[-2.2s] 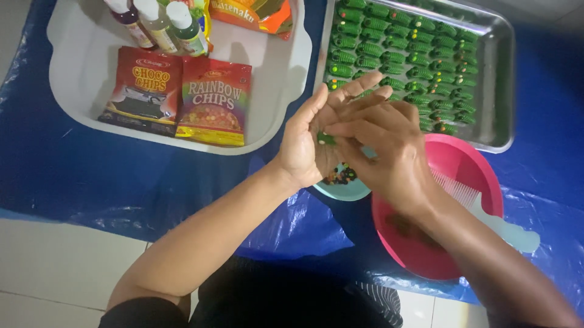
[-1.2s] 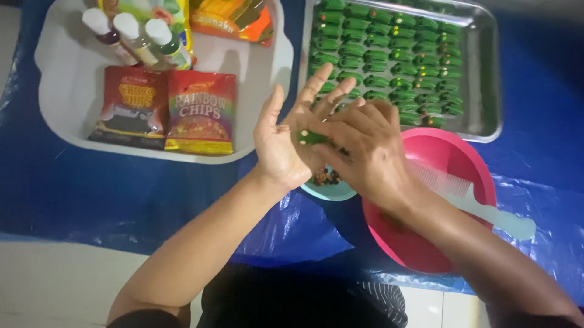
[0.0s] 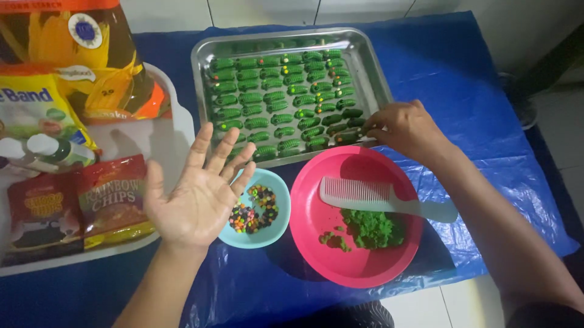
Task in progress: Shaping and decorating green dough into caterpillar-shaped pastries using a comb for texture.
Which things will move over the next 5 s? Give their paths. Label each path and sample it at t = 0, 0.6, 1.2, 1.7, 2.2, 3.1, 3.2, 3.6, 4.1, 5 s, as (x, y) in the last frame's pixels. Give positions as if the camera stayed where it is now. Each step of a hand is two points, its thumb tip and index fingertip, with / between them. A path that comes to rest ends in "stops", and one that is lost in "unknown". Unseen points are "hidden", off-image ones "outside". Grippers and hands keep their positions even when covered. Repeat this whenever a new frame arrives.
green dough caterpillar: hidden hidden hidden hidden hidden hidden hidden hidden (390, 232) (304, 237)
left hand: (154, 161)/(209, 125) (156, 164)/(214, 128) (158, 163)/(212, 130) (151, 165)/(205, 131) (239, 208)/(309, 195) (288, 256)/(350, 231) (288, 257)/(350, 235) (326, 218)/(365, 204) (291, 189)/(336, 174) (288, 187)/(339, 176)
right hand: (371, 130)/(367, 126) (378, 126)/(370, 121) (377, 133)/(375, 130) (395, 125)/(393, 122) (385, 249)/(392, 221) (380, 241)/(389, 240) (384, 238)/(391, 243) (388, 236)/(397, 237) (381, 243)/(380, 223) (303, 245)/(303, 231)

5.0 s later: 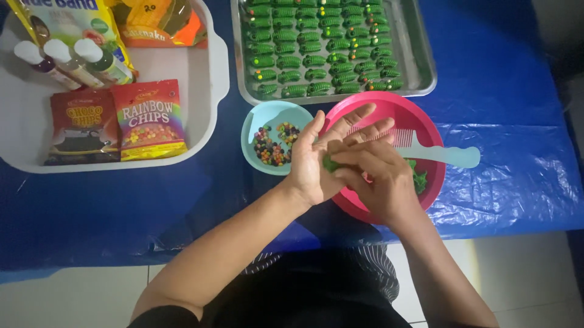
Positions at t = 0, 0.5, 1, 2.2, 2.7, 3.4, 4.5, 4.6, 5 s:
green dough caterpillar: (330, 162) (325, 160) hidden (340, 170) hidden hidden hidden (333, 151) (323, 143)
left hand: (320, 112)/(371, 107) (316, 109)/(369, 107) (328, 123)/(377, 105) (298, 110)/(373, 106) (292, 139)/(329, 100) (284, 196)/(263, 114) (287, 103)/(364, 97) (292, 104)/(357, 102) (313, 105)/(342, 90)
right hand: (329, 168)/(330, 154) (328, 165)/(329, 157) (325, 193)/(324, 107) (347, 122)/(334, 34) (301, 162)/(299, 74) (301, 145)/(297, 62) (289, 141)/(293, 51) (354, 102)/(358, 9) (407, 168)/(361, 71)

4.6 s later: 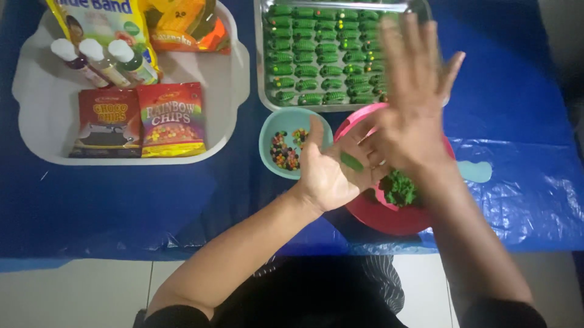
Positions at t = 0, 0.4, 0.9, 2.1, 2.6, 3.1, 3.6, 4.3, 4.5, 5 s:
green dough caterpillar: (351, 161) (342, 153) (341, 150) (346, 159) (410, 121) (402, 121) (410, 132) (382, 160) (387, 161) hidden
light blue comb: (471, 170) (471, 170) (471, 170) (471, 170) (471, 170) (471, 170) (405, 168) (395, 161) (405, 163) (446, 184)
left hand: (314, 114)/(379, 114) (335, 115)/(363, 102) (341, 118)/(348, 86) (305, 116)/(361, 98) (314, 114)/(357, 94) (365, 133)/(390, 121) (379, 145)/(397, 129) (356, 134)/(385, 129) (356, 132)/(390, 130) (365, 136)/(389, 162)
right hand: (383, 115)/(387, 27) (437, 181)/(391, 86) (430, 211)/(387, 126) (341, 169)/(355, 138) (407, 129)/(408, 121) (385, 137)/(404, 118) (421, 140)/(415, 125) (382, 167)/(389, 160) (405, 148)/(407, 112) (361, 146)/(376, 92)

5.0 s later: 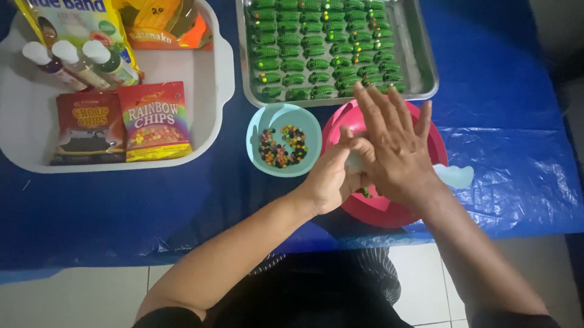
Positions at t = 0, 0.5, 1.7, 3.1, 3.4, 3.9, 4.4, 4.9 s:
green dough caterpillar: hidden hidden (396, 114) (297, 136) (242, 106) (229, 109) stops
light blue comb: (433, 174) (377, 165) (390, 150) (423, 156) stops
left hand: (350, 128)/(375, 154) (357, 135)/(394, 145) (352, 129)/(371, 115) (267, 95)/(319, 67) (204, 58)/(256, 32) (194, 67)/(243, 42) (194, 67)/(244, 45) (195, 71)/(246, 51)
right hand: (346, 140)/(359, 83) (372, 121)/(379, 71) (401, 123)/(402, 114) (338, 145)/(321, 133) (332, 120)/(325, 108) (290, 123)/(293, 125) (283, 118)/(282, 121) (279, 126)/(287, 131)

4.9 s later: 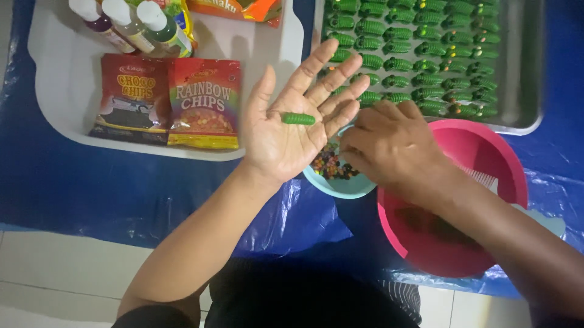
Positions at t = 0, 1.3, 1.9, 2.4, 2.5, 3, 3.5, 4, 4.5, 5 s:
green dough caterpillar: (298, 118) (295, 117) (307, 126) (305, 127) (306, 127) (296, 116) (292, 115) (294, 116) (313, 131) (328, 147)
yellow candy chip: hidden hidden (322, 143) (306, 135) (307, 134) (291, 118) (284, 118) (286, 120) (306, 135) (326, 151)
yellow candy chip: hidden hidden hidden hidden hidden hidden hidden hidden (361, 143) (334, 145)
left hand: (272, 70)/(333, 48) (271, 69)/(326, 45) (289, 76)/(347, 57) (301, 80)/(354, 64) (304, 83)/(355, 66) (281, 70)/(338, 46) (250, 65)/(331, 33) (256, 70)/(332, 37) (302, 82)/(369, 63) (319, 99)/(383, 81)
right hand: (345, 140)/(353, 148) (344, 144)/(347, 158) (329, 141)/(326, 141) (318, 135)/(316, 134) (320, 134)/(322, 136) (350, 117)/(345, 116) (339, 121)/(351, 133) (345, 132)/(339, 127) (372, 142)/(365, 136) (344, 142)/(337, 138)

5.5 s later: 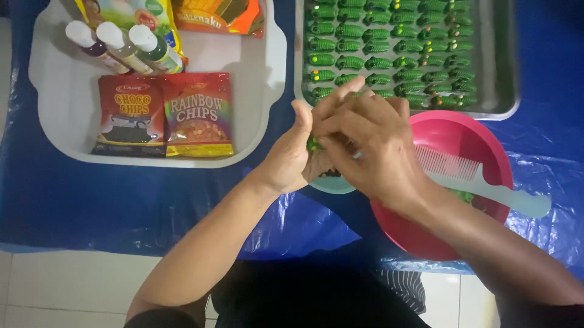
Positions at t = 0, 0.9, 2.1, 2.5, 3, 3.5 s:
green dough caterpillar: (314, 144) (303, 133) outside outside (483, 0) (476, 1)
yellow candy chip: (304, 144) (294, 137) hidden hidden hidden hidden
yellow candy chip: (316, 139) (294, 130) hidden hidden hidden hidden
left hand: (299, 100)/(360, 82) (253, 84)/(336, 60) (254, 91)/(330, 70) (245, 87)/(313, 62) (248, 85)/(310, 60) (242, 83)/(305, 58)
right hand: (324, 128)/(320, 133) (327, 129)/(324, 113) (535, 7)/outside outside (486, 7)/(493, 1) (490, 3)/outside

